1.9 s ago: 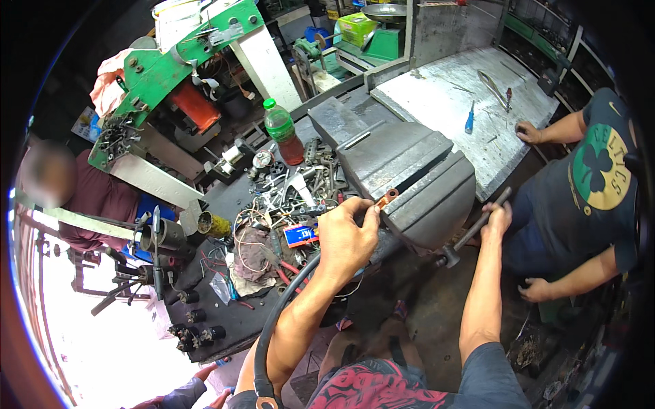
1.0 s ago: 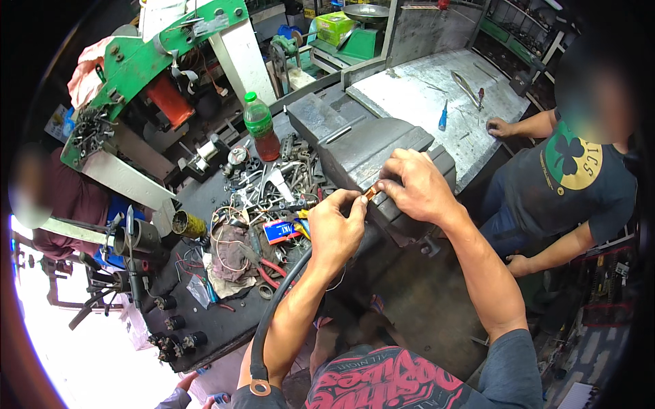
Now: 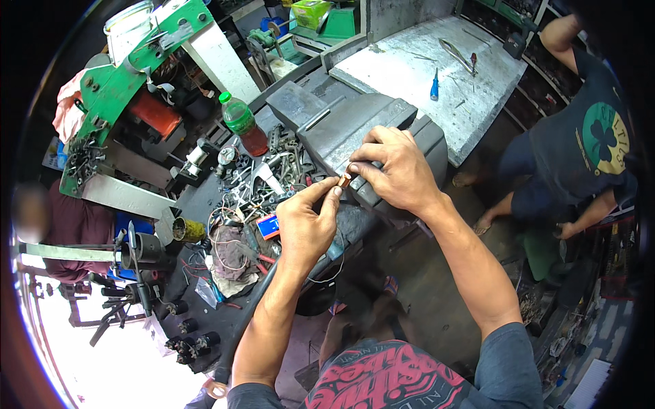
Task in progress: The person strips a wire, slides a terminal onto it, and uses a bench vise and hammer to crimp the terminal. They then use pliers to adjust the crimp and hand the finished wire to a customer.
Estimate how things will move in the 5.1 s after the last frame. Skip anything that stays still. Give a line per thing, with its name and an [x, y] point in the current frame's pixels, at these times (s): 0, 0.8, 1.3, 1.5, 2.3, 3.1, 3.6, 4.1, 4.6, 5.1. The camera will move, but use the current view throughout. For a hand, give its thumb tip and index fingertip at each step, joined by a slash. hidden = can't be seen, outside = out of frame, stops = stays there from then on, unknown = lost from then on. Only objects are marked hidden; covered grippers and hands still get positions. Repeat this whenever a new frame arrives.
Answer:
black cable with copper ring terminals: [266, 281] [271, 283] [267, 283] [266, 282] [267, 277] [284, 272] [278, 281] [267, 297] [251, 292] [198, 220]
steel bench vise handle: [429, 227] [429, 227] [379, 275] [487, 211] [384, 271] [416, 237] [384, 267] [448, 193] [394, 257] [463, 226]
left hand: [336, 191]/[335, 182] [338, 189]/[336, 182] [334, 188]/[332, 182] [334, 187]/[334, 182] [332, 191]/[331, 185] [331, 193]/[329, 187] [333, 192]/[328, 186] [326, 194]/[328, 192] [330, 198]/[330, 192] [131, 167]/[141, 150]
right hand: [356, 170]/[357, 163] [459, 232]/[458, 220] [349, 318]/[335, 302] [437, 250]/[423, 219] [345, 321]/[324, 303] [395, 249]/[397, 238] [338, 298]/[334, 308] [466, 175]/[467, 164] [363, 302]/[356, 295] [416, 230]/[421, 235]

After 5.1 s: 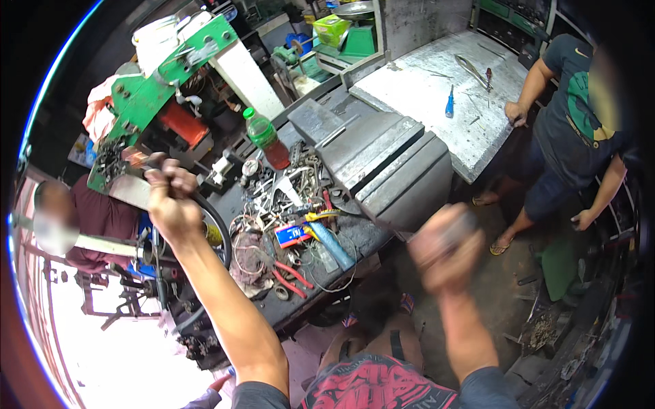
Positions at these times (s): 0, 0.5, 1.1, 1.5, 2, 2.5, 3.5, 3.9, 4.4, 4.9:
black cable with copper ring terminals: [219, 222] [267, 221] [265, 320] [303, 292] [324, 283] [316, 287] [283, 294] [295, 304] [270, 315] [276, 302]
steel bench vise handle: [450, 233] [454, 214] [458, 257] [427, 262] [436, 252] [396, 285] [406, 268] [435, 241] stops
left hand: [160, 170]/[170, 156] [270, 223]/[276, 218] [258, 246]/[254, 230] [334, 219]/[333, 200] [344, 209]/[344, 191] [343, 209]/[343, 192] [314, 203]/[317, 191] [322, 198]/[324, 192] [336, 202]/[345, 206] [333, 218]/[335, 210]
right hand: [419, 241]/[425, 247] [465, 208]/[446, 207] [426, 248]/[434, 250] [411, 282]/[409, 281] [429, 250]/[430, 242] [352, 335]/[348, 324] [362, 321]/[359, 312] [316, 355]/[329, 349] [255, 334]/[262, 329] [313, 343]/[311, 336]

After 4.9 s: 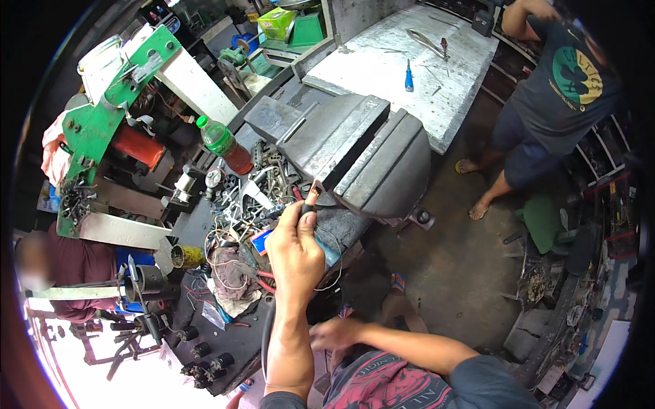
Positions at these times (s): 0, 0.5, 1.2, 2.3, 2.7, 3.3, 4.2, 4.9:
black cable with copper ring terminals: [269, 317] [258, 285] [259, 286] [260, 278] [255, 281] [255, 281] [253, 285] [248, 293]
steel bench vise handle: [420, 218] [413, 233] [467, 165] [430, 199] [375, 212] [416, 262] [421, 221] [459, 165]
left hand: [309, 216]/[310, 207] [319, 204]/[313, 189] [320, 202]/[314, 187] [322, 206]/[316, 190] [323, 203]/[317, 188] [322, 203]/[316, 190] [320, 205]/[316, 191] [320, 206]/[318, 197]
right hand: [316, 345]/[312, 338] [404, 242]/[401, 242] [474, 196]/[458, 167] [441, 195]/[436, 179] [365, 310]/[356, 300] [410, 218]/[408, 214] [424, 217]/[419, 212] [464, 159]/[473, 148]

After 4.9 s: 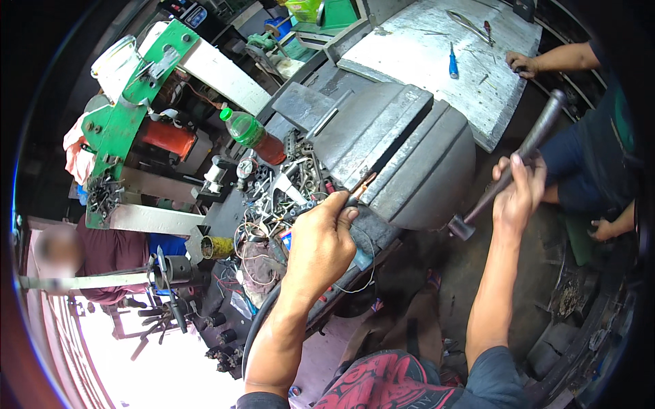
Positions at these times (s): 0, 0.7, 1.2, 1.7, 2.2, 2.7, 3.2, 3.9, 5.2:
black cable with copper ring terminals: [266, 304] [260, 304] [260, 306] [267, 299] [301, 216] [260, 305] [286, 291] stops
steel bench vise handle: [509, 172] [431, 257] [507, 169] [484, 182] [457, 214] [430, 244] [417, 274] [409, 277] [492, 187]
left hand: [350, 212]/[348, 201] [355, 210]/[351, 208] [355, 207]/[352, 205] [344, 212]/[343, 201] [322, 219]/[315, 206] [350, 203]/[343, 196] [368, 293]/[374, 295] [362, 306]/[362, 321] [495, 185]/[485, 184]
right hand: [514, 166]/[525, 153] [411, 278]/[399, 279] [525, 120]/[529, 110] [509, 158]/[505, 140] [471, 191]/[476, 176] [400, 256]/[404, 262] [377, 298]/[378, 316] [473, 196]/[470, 192] [508, 135]/[495, 151]

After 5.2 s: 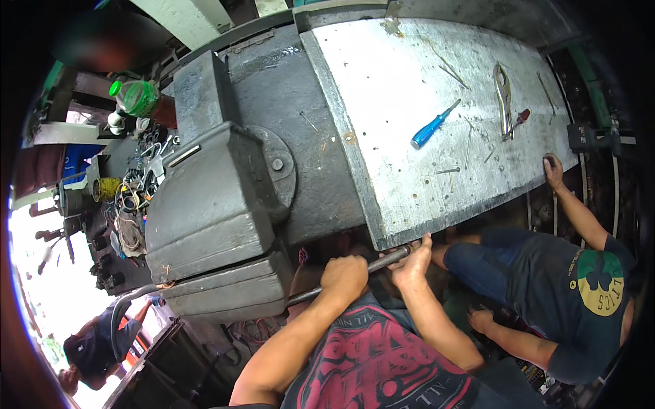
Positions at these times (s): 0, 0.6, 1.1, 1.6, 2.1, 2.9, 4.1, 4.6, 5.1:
steel bench vise handle: [363, 269] [322, 286] [301, 277] [315, 280] [301, 293] [282, 274] [230, 318] [247, 306] [258, 302]
left hand: [360, 276]/[355, 265] [347, 275]/[339, 280] [320, 266]/[318, 270] [334, 295]/[326, 284] [302, 276]/[298, 259] [291, 267]/[285, 264] [244, 301]/[244, 284] [255, 294]/[253, 288] [262, 294]/[265, 283]
right hand: [428, 232]/[405, 229] [350, 261]/[348, 261] [313, 252]/[304, 260] [328, 266]/[329, 246] [330, 244]/[332, 244] [277, 239]/[278, 230] [223, 275]/[218, 276] [239, 313]/[251, 294] [251, 281]/[248, 275]

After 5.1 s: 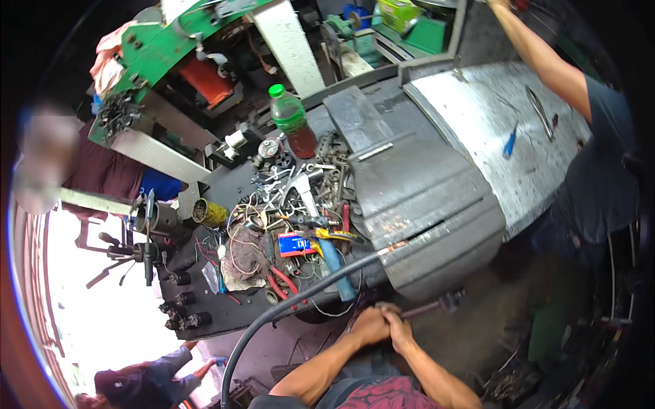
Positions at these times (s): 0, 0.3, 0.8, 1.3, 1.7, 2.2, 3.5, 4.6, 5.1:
black cable with copper ring terminals: [276, 310] [276, 310] [276, 310] [259, 324] [256, 318] [220, 332] [253, 273] [288, 234] [213, 300]
steel bench vise handle: [418, 310] [418, 307] [432, 295] [423, 286] [480, 269] [408, 338] [437, 317] stops
claw hammer with blue handle: [325, 243] [325, 243] [325, 243] [325, 243] [325, 243] [325, 243] [324, 219] [297, 184] [473, 339]
left hand: [391, 325]/[391, 315] [405, 311]/[407, 303] [416, 309]/[410, 293] [354, 268]/[347, 250] [347, 259]/[344, 242] [335, 264]/[331, 243] [259, 280]/[273, 274] [294, 238]/[290, 230] [361, 270]/[350, 256]
right hand: [382, 311]/[375, 307] [397, 302]/[395, 298] [417, 290]/[422, 287] [427, 269]/[421, 266] [520, 239]/[516, 239] [350, 348]/[344, 338] [315, 232]/[319, 229] [316, 226]/[323, 208] [447, 314]/[455, 281]

